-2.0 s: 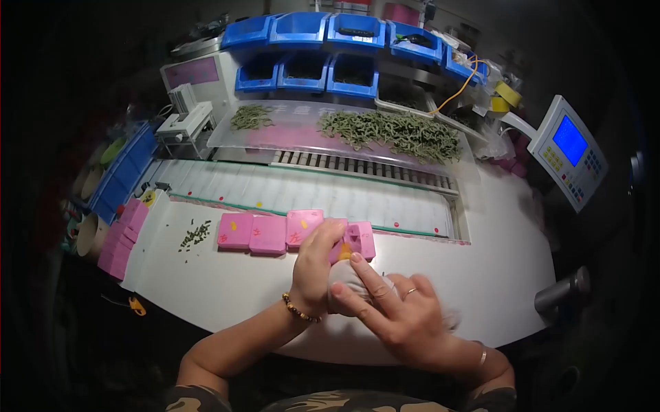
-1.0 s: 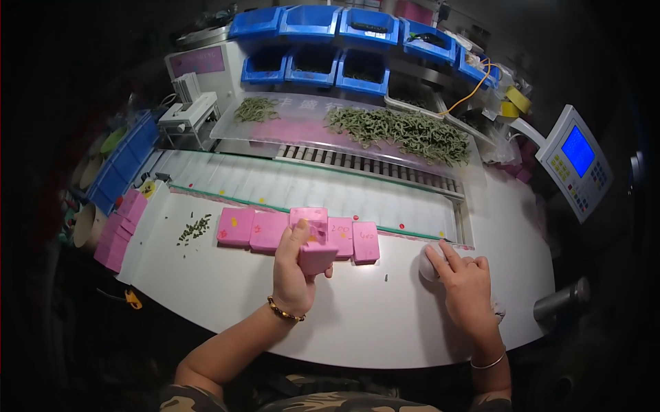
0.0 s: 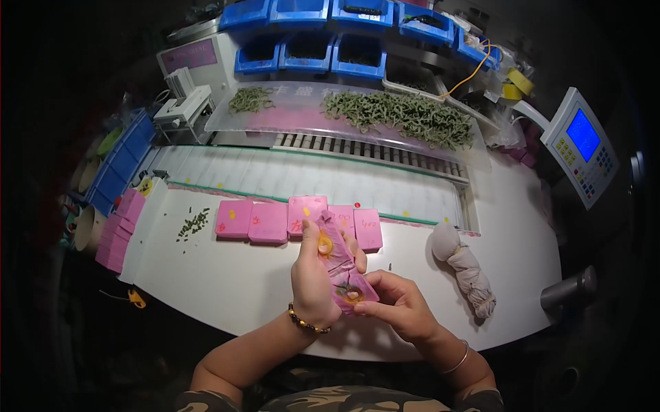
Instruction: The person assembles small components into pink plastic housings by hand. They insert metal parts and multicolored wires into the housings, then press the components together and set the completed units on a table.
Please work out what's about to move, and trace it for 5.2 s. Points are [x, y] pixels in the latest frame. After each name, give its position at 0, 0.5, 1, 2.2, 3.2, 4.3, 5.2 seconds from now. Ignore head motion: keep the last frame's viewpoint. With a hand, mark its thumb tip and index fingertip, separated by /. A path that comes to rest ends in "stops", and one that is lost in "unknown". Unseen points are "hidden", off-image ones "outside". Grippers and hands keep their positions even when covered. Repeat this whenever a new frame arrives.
pink rubber mold block: [339, 268] [340, 267] [375, 292] [357, 266] [250, 183] [196, 127] [196, 127]
pink rubber mold marked 400: [368, 230] [368, 230] [368, 230] [368, 230] [374, 255] [354, 259] [358, 272]
left hand: [300, 219]/[339, 238] [308, 219]/[332, 237] [361, 265]/[376, 272] [362, 293]/[342, 265] [253, 193]/[243, 184] [358, 289]/[364, 229] [357, 245]/[357, 241]
right hand: [356, 310]/[351, 291] [351, 306]/[355, 275] [382, 283]/[390, 255] [358, 291]/[368, 262] [373, 281]/[373, 235] [338, 283]/[353, 243] [357, 269]/[352, 237]

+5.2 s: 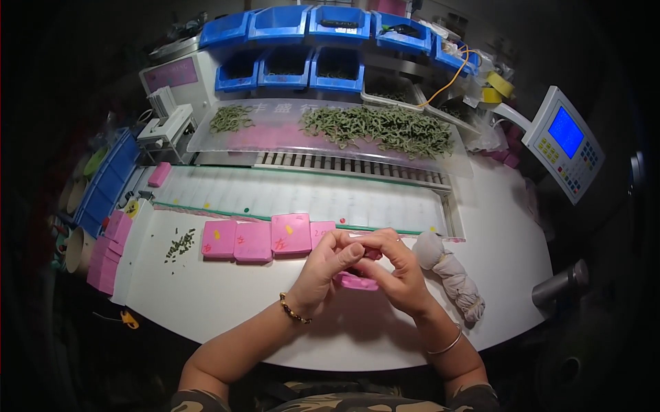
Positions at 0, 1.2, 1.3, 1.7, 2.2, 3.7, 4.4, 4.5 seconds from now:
pink rubber mold marked 400: [358, 272] [338, 261] [344, 279] [349, 289] [358, 286] [359, 287] [250, 146] [258, 156]
green wax ring: hidden [376, 245] [394, 234] [374, 238] [374, 247] [380, 246] hidden hidden
left hand: [357, 245]/[357, 241] [325, 205]/[345, 229] [348, 219]/[364, 242] [369, 249]/[376, 249] [361, 253]/[367, 248] [370, 257]/[364, 256] [255, 105]/[255, 109] [264, 115]/[264, 120]
right hand: [357, 269]/[352, 237] [386, 251]/[395, 246] [399, 248]/[407, 244] [376, 264]/[382, 257] [381, 259]/[381, 243] [386, 242]/[378, 245] [378, 246]/[374, 236] [375, 250]/[372, 238]

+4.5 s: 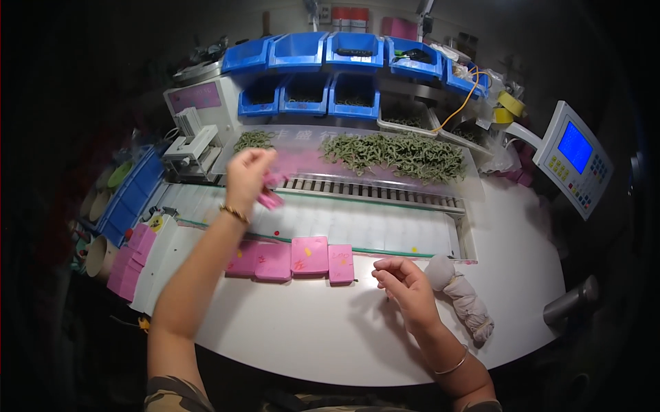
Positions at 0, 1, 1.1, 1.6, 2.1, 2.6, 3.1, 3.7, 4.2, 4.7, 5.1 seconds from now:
pink rubber mold marked 400: [270, 191] [339, 282] [342, 283] [362, 297] [332, 305] [328, 286] [309, 271] [318, 281] [295, 260] [239, 198] [220, 202]
pink rubber mold marked 200: [340, 263] [340, 263] [340, 263] [340, 263] [340, 263] [340, 263] [340, 263] [340, 263] [340, 263] [339, 266] [363, 259]
white cloth powder pouch: [461, 297] [461, 297] [445, 285] [407, 288] [383, 298] [376, 311] [439, 292] [452, 302] stops
left hand: [274, 153]/[274, 158] [338, 240]/[358, 258] [340, 243]/[359, 257] [348, 252]/[367, 260] [328, 257]/[353, 258] [309, 257]/[337, 259] [294, 240]/[331, 248] [341, 274]/[334, 257] [315, 265]/[316, 249] [253, 205]/[238, 199] [325, 217]/[330, 215]
right hand: [378, 276]/[376, 265] [421, 296]/[415, 271] [445, 294]/[443, 263] [417, 304]/[399, 280] [400, 316]/[380, 294] [386, 330]/[358, 309] [435, 296]/[425, 269] [363, 282]/[373, 267] [349, 260]/[352, 232] [343, 286]/[342, 237] [360, 283]/[373, 226]

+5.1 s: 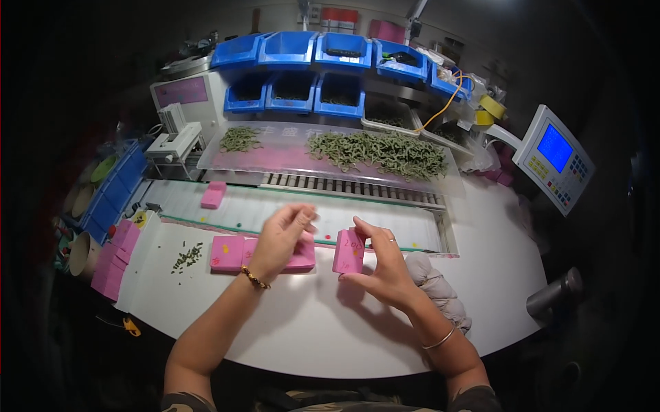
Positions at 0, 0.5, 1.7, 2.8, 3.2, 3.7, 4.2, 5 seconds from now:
pink rubber mold marked 200: [350, 251] [358, 256] [332, 256] [319, 277] [337, 306] [335, 297] [347, 293] [336, 303]
green wax ring: hidden hidden hidden [331, 289] [356, 261] [344, 255] [356, 270] [351, 269]
left hand: [307, 212]/[312, 210] [359, 280]/[361, 233] [327, 237]/[325, 228] [312, 237]/[319, 251] [356, 263]/[363, 263] [350, 261]/[350, 257] [353, 273]/[353, 267] [347, 279]/[344, 275]
right hand: [344, 278]/[356, 220] [351, 282]/[361, 237] [342, 288]/[343, 266] [346, 290]/[348, 285] [369, 265]/[375, 260] [365, 267]/[368, 261] [361, 270]/[358, 271] [362, 269]/[362, 269]

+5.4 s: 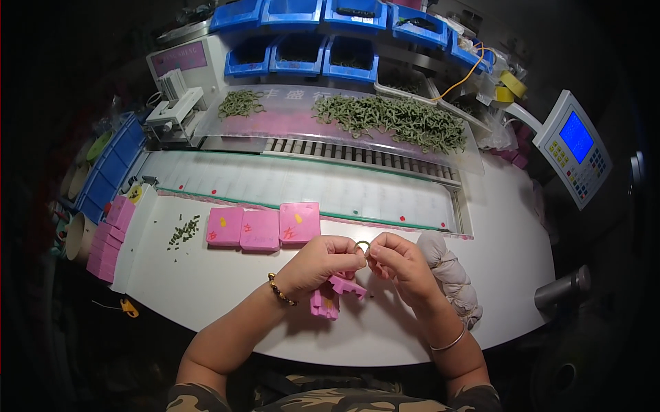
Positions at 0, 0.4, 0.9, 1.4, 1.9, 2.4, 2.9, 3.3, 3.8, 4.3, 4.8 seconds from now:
pink rubber mold marked 200: [334, 295] [338, 294] [346, 288] [354, 272] [353, 273] [353, 275] [348, 282] [340, 293] [314, 294] [70, 250] [290, 266]
green wax ring: [363, 248] [368, 240] [366, 238] [366, 251] [367, 248] [371, 245] [367, 237] [367, 246] [341, 246] hidden hidden
left hand: [364, 259]/[359, 264] [367, 258]/[370, 261] [365, 257]/[361, 256] [354, 252]/[360, 244] [353, 250]/[359, 239] [355, 249]/[359, 240] [359, 251]/[353, 248] [365, 258]/[359, 263] [334, 262]/[328, 262] [65, 210]/[63, 217] [280, 215]/[284, 233]
right hand: [373, 247]/[370, 256] [378, 239]/[372, 245] [375, 246]/[369, 238] [373, 258]/[369, 244] [373, 254]/[369, 242] [374, 249]/[368, 238] [380, 238]/[373, 225] [377, 239]/[368, 231] [380, 236]/[372, 228] [396, 231]/[391, 222] [351, 306]/[351, 284]

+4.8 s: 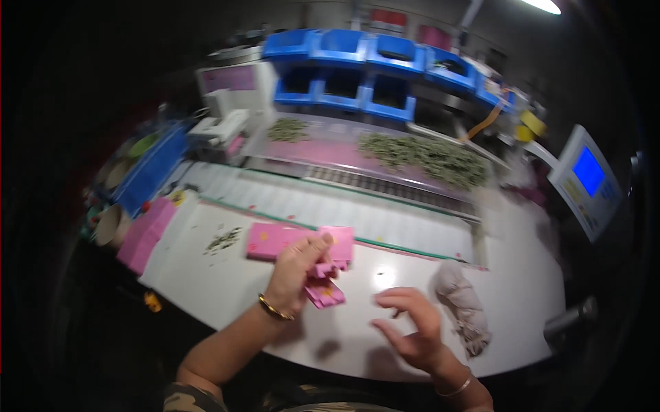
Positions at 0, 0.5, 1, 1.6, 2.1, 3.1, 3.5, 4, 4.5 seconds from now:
pink rubber mold marked 200: [324, 282] [421, 281] [376, 277] [370, 299] [365, 302] [349, 274] [350, 268] [347, 261] [303, 238]
white cloth powder pouch: [463, 305] [463, 305] [463, 305] [481, 272] [450, 259] [389, 310] [385, 323] [389, 313] [470, 295]
left hand: [320, 235]/[321, 252] [413, 261]/[427, 271] [366, 233]/[397, 263] [369, 261]/[392, 281] [364, 267]/[384, 278] [331, 252]/[362, 256] [322, 259]/[352, 258] [322, 253]/[343, 234] [276, 215]/[310, 223]
right hand: [375, 322]/[379, 301] [418, 304]/[418, 282] [412, 311]/[409, 287] [467, 290]/[477, 257] [457, 273]/[449, 241] [405, 319]/[386, 290] [398, 327]/[377, 301] [402, 324]/[383, 298] [476, 300]/[462, 274]

